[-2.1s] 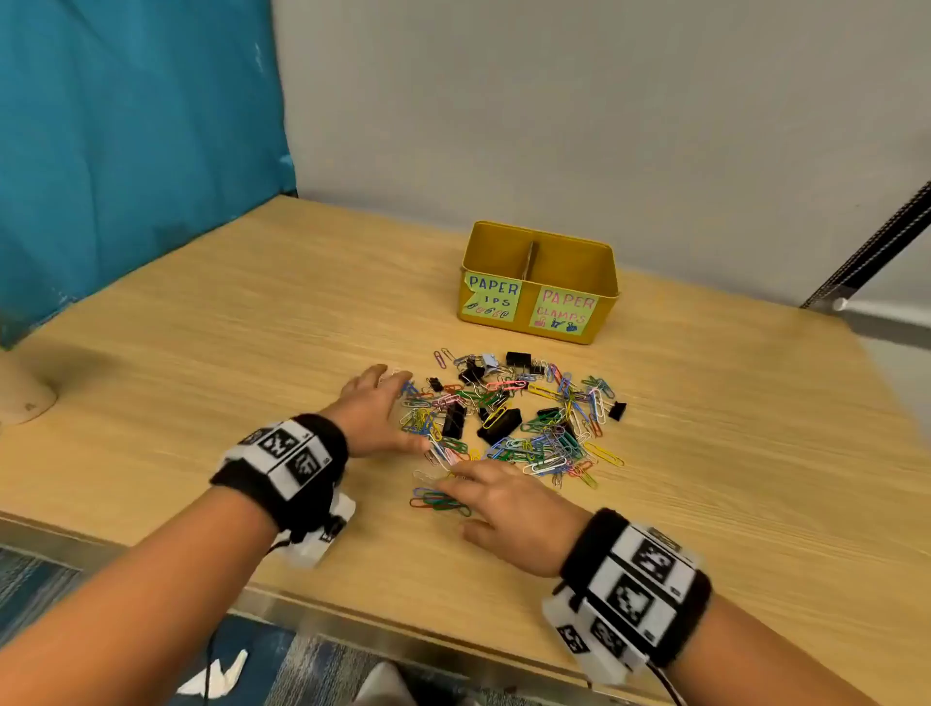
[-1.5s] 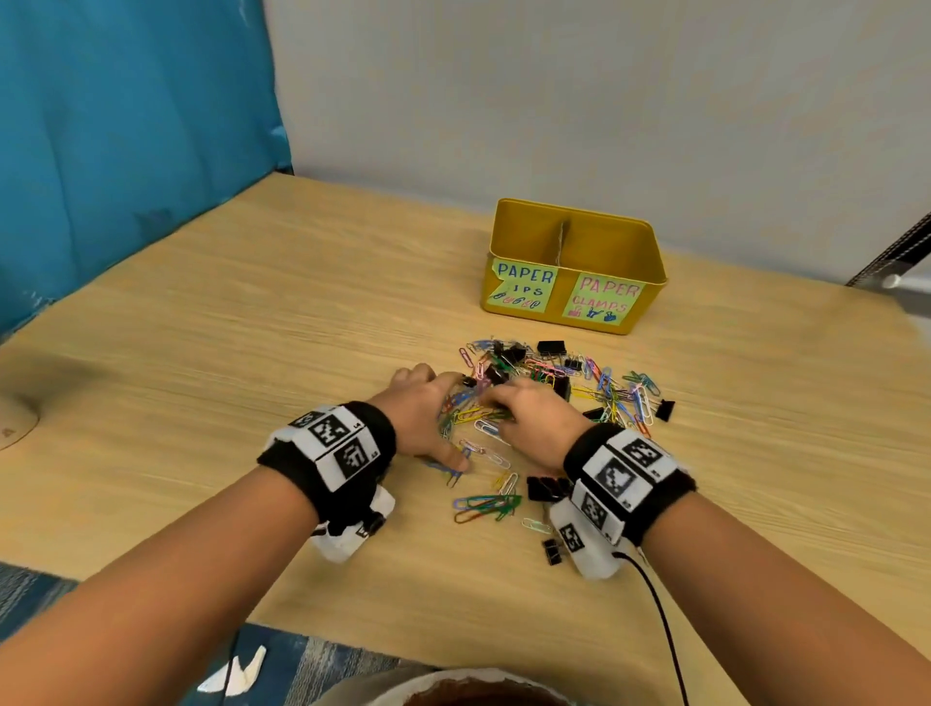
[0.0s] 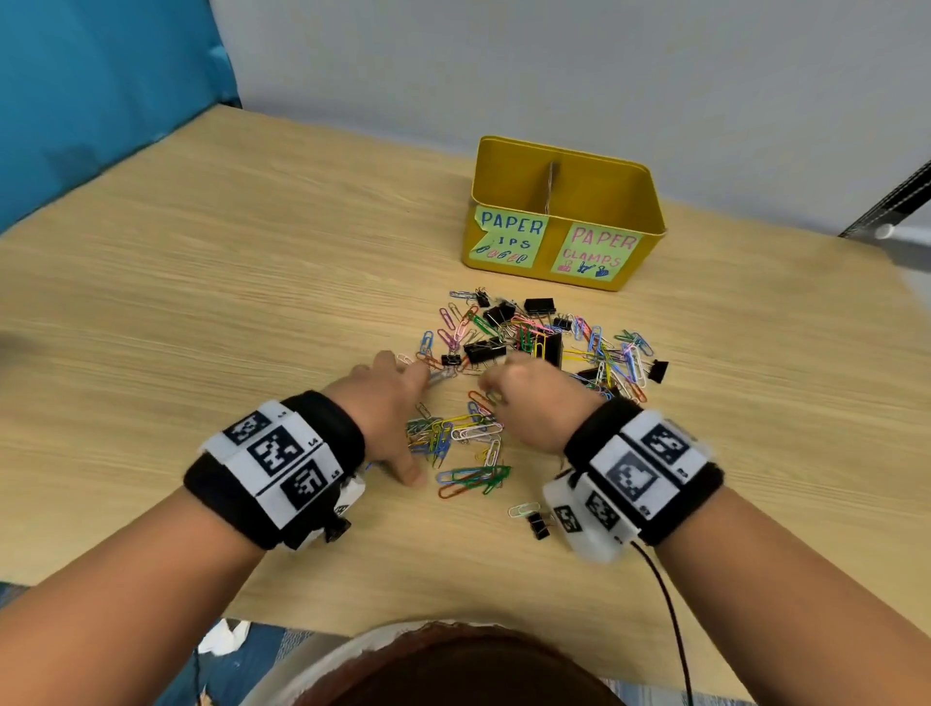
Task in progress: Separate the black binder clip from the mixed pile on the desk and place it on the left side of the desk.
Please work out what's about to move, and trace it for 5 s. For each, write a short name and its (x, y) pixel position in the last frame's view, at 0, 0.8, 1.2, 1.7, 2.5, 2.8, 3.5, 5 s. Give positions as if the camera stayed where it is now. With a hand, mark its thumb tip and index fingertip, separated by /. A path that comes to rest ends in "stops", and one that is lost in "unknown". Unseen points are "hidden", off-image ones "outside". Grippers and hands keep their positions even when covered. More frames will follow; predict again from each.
bunch of colored paper clips: (458, 444) (459, 458) (459, 425) (479, 330) hidden hidden hidden hidden
large black binder clip: (550, 349) (550, 349) (550, 349) (550, 349) (550, 349) (550, 349) (550, 349) (563, 450)
left hand: (420, 486)/(419, 389) (443, 514)/(439, 418) (444, 435)/(444, 403) (453, 355)/(462, 338) (483, 255)/(504, 234) (474, 409)/(500, 343) (487, 426)/(511, 368) (453, 458)/(486, 443)
right hand: (505, 396)/(480, 386) (484, 489)/(476, 413) (456, 456)/(451, 403) (492, 359)/(478, 342) (548, 216)/(530, 207) (529, 392)/(514, 383) (558, 417)/(538, 379) (528, 473)/(524, 410)

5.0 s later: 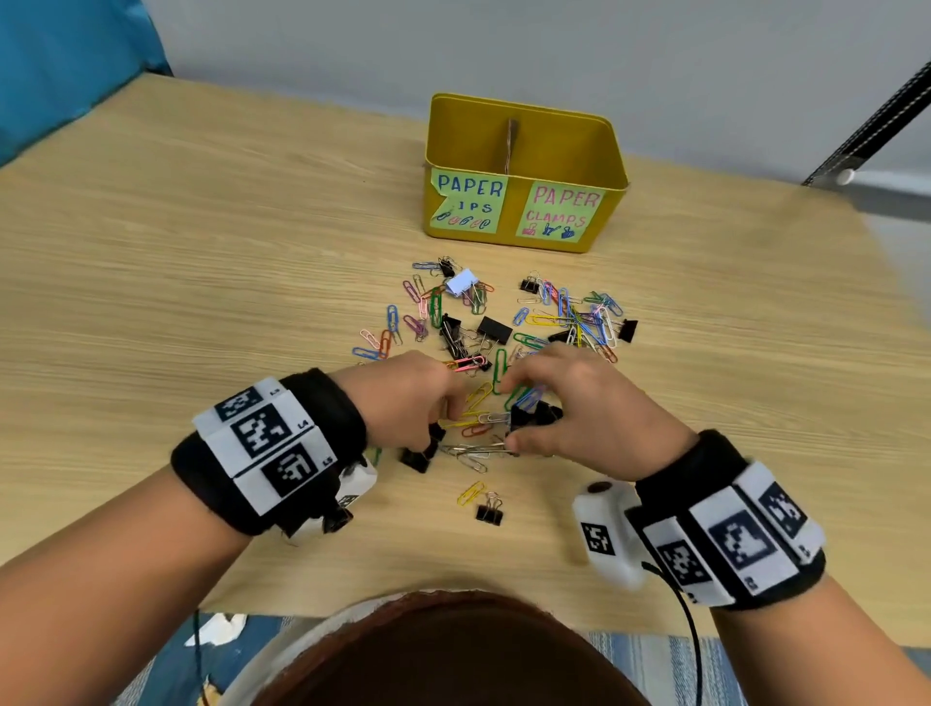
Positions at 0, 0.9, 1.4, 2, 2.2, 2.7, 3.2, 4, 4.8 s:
light blue binder clip: (461, 282) (461, 282) (461, 282) hidden hidden hidden (513, 278) (507, 268) (496, 265)
black binder clip: hidden (396, 283) (394, 270) (378, 271) (372, 271) (357, 272) (350, 256) stops
large black binder clip: (532, 415) (530, 281) (513, 256) (533, 237) stops
left hand: (423, 432)/(457, 415) (392, 292)/(414, 257) (466, 384)/(493, 330) (440, 300)/(456, 275) (403, 307)/(421, 269) (348, 288)/(370, 251) (423, 374)/(431, 353) (421, 343)/(430, 312) (464, 300)/(428, 265)
right hand: (499, 441)/(492, 379) (513, 295)/(528, 243) (516, 309)/(487, 264) (513, 288)/(488, 270) (476, 290)/(433, 288) (421, 291)/(410, 291) (508, 292)/(463, 279) (492, 316)/(472, 290) (512, 310)/(501, 294)

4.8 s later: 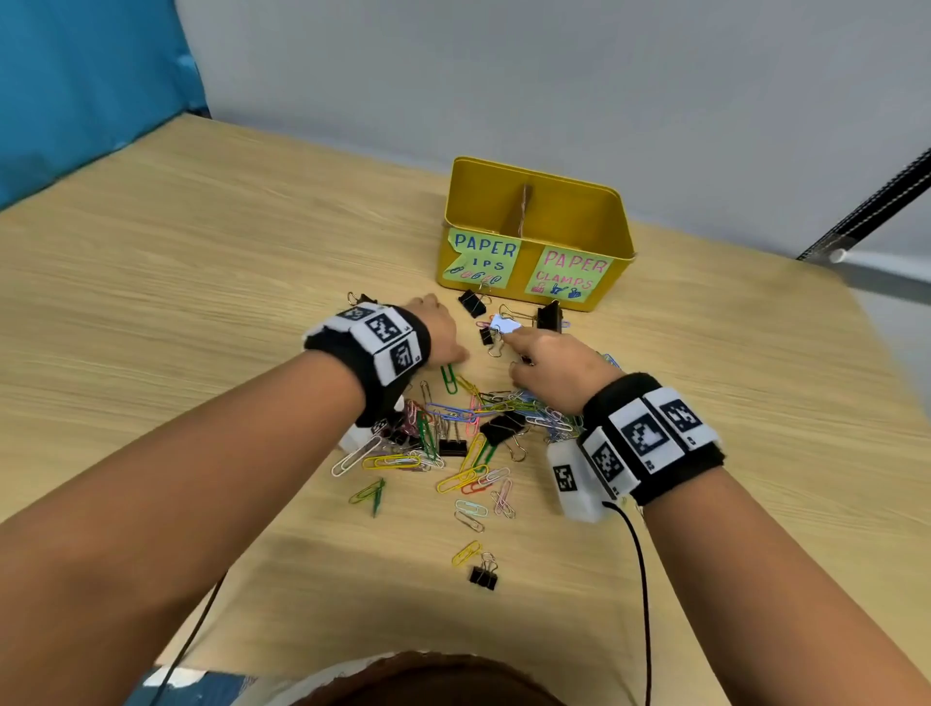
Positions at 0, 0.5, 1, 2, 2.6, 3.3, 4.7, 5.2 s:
light blue binder clip: (505, 323) (490, 322) (462, 317) (405, 307) stops
black binder clip: (502, 426) (502, 426) (502, 426) (502, 426) (460, 408) (439, 381) (416, 284) (416, 284)
left hand: (471, 352)/(438, 314) (444, 397)/(448, 343) (440, 381)/(452, 328) (451, 454)/(483, 405) (427, 433)/(456, 391) (402, 461)/(412, 442) (373, 385)/(404, 387) (361, 425)/(376, 385)
right hand: (518, 367)/(507, 348) (509, 353)/(493, 337) (518, 347)/(487, 308) (494, 409)/(486, 366) (458, 417)/(453, 380) (438, 356)/(448, 368) (449, 407)/(418, 420) (466, 395)/(439, 380)

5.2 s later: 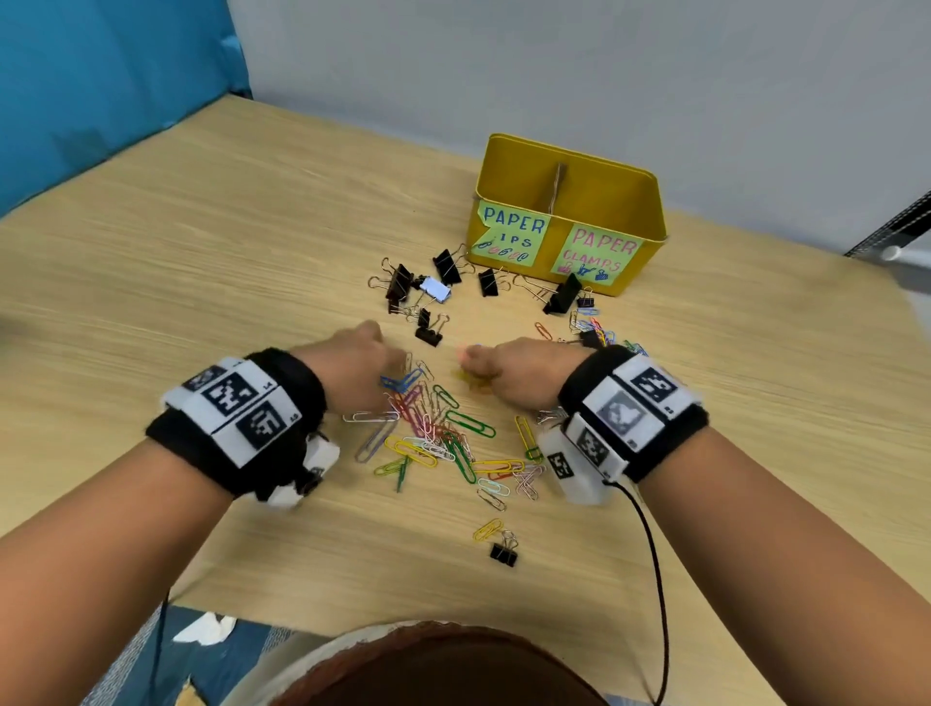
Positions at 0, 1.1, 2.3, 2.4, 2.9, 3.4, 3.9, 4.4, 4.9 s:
large black binder clip: (563, 294) (563, 302) (512, 285) stops
black binder clip: (589, 339) (589, 339) hidden hidden hidden hidden (480, 313) stops
small black binder clip: hidden hidden (526, 343) (526, 343) (522, 350) (534, 325) stops
small black binder clip: hidden hidden (587, 370) (587, 370) (581, 378) (557, 341) (533, 303) stops
left hand: (388, 401)/(404, 363) (524, 321)/(522, 303) (502, 348)/(527, 309) (508, 337)/(539, 303) (517, 354)/(523, 340) (525, 325)/(533, 288) (486, 384)/(505, 360) (523, 356)/(552, 340) (539, 402)/(569, 385)
right hand: (493, 377)/(465, 361) (582, 311)/(562, 286) (621, 354)/(573, 334) (630, 344)/(596, 335) (595, 363)/(592, 362) (583, 363)/(584, 361) (594, 320)/(590, 303) (611, 339)/(589, 310) (673, 376)/(656, 376)

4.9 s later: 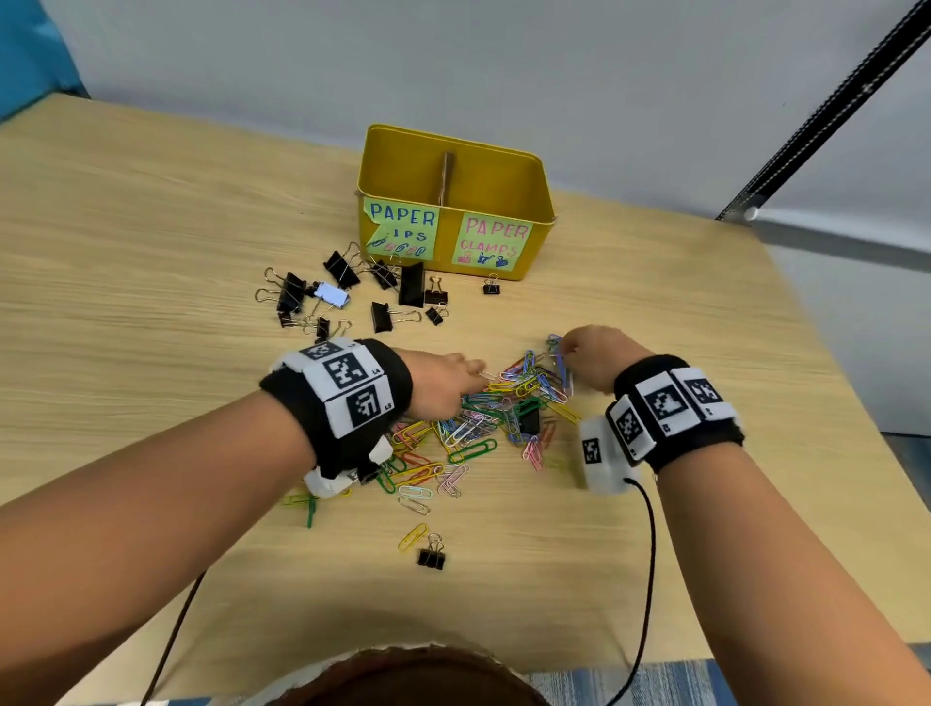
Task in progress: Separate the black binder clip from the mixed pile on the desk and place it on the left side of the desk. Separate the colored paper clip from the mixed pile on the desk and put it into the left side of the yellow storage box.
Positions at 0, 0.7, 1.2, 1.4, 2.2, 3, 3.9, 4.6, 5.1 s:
bunch of colored paper clips: hidden hidden hidden hidden (436, 438) (426, 440) (415, 438) (418, 395) (431, 227)
black binder clip: (528, 418) (550, 418) (520, 402) (526, 362) (503, 327) stops
left hand: (453, 397)/(483, 374) (475, 429)/(507, 374) (472, 442)/(504, 391) (462, 435)/(490, 400) (424, 410)/(430, 372) (298, 535)/(316, 438) (337, 475)/(330, 377) (383, 406)/(401, 386) (389, 231)/(403, 197)
right hand: (577, 352)/(565, 353) (547, 397)/(567, 394) (520, 418)/(525, 395) (534, 365)/(532, 355) (563, 345)/(543, 346) (542, 470)/(545, 422) (437, 431)/(455, 371) (442, 406)/(433, 382) (462, 227)/(448, 203)

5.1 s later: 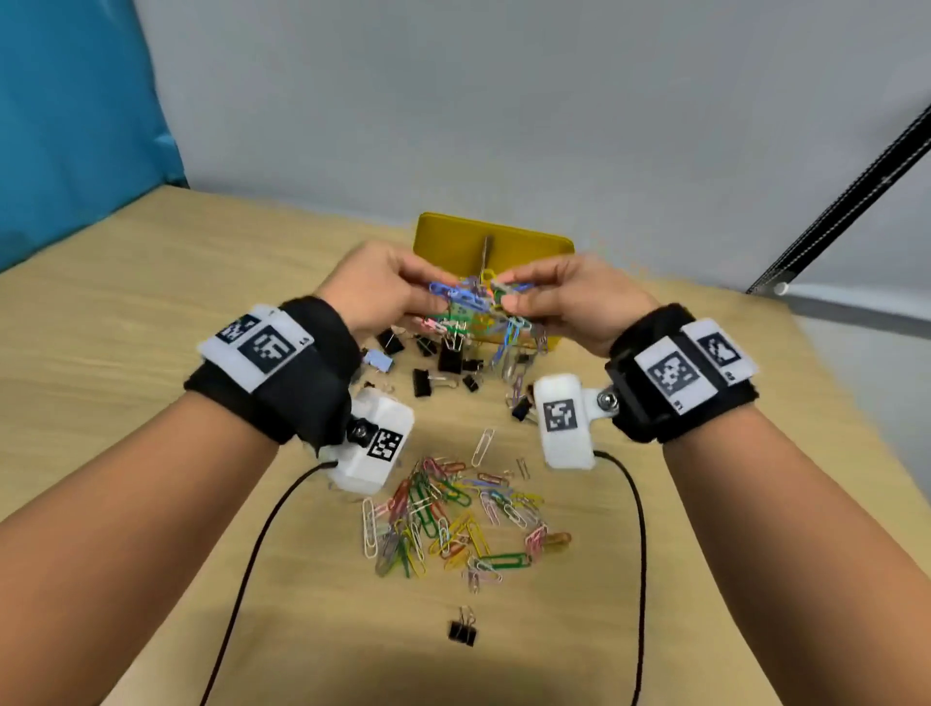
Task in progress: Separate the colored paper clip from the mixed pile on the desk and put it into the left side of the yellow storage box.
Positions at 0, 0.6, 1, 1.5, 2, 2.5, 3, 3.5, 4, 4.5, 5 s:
bunch of colored paper clips: (474, 307) (454, 231) (444, 264) hidden hidden hidden hidden hidden hidden hidden hidden
bunch of colored paper clips: (454, 521) (454, 521) (454, 521) (451, 517) (451, 523) (473, 529) (463, 523) (467, 530) (455, 515) (447, 491) (451, 432)
left hand: (437, 309)/(450, 279) (431, 232)/(437, 216) (431, 291)/(436, 285) (419, 502)/(438, 459) (406, 487)/(434, 448) (432, 534)/(457, 466) (436, 573)/(446, 465) (462, 580)/(458, 480) (409, 564)/(431, 483) (419, 499)/(432, 472) (414, 459)/(422, 441)
right hand: (502, 307)/(491, 287) (460, 212)/(455, 200) (478, 273)/(466, 271) (495, 466)/(471, 472) (492, 417)/(472, 425) (505, 364)/(495, 332) (495, 467)/(459, 474) (496, 509)/(462, 487) (462, 567)/(475, 489) (445, 523)/(445, 476) (482, 457)/(478, 448)

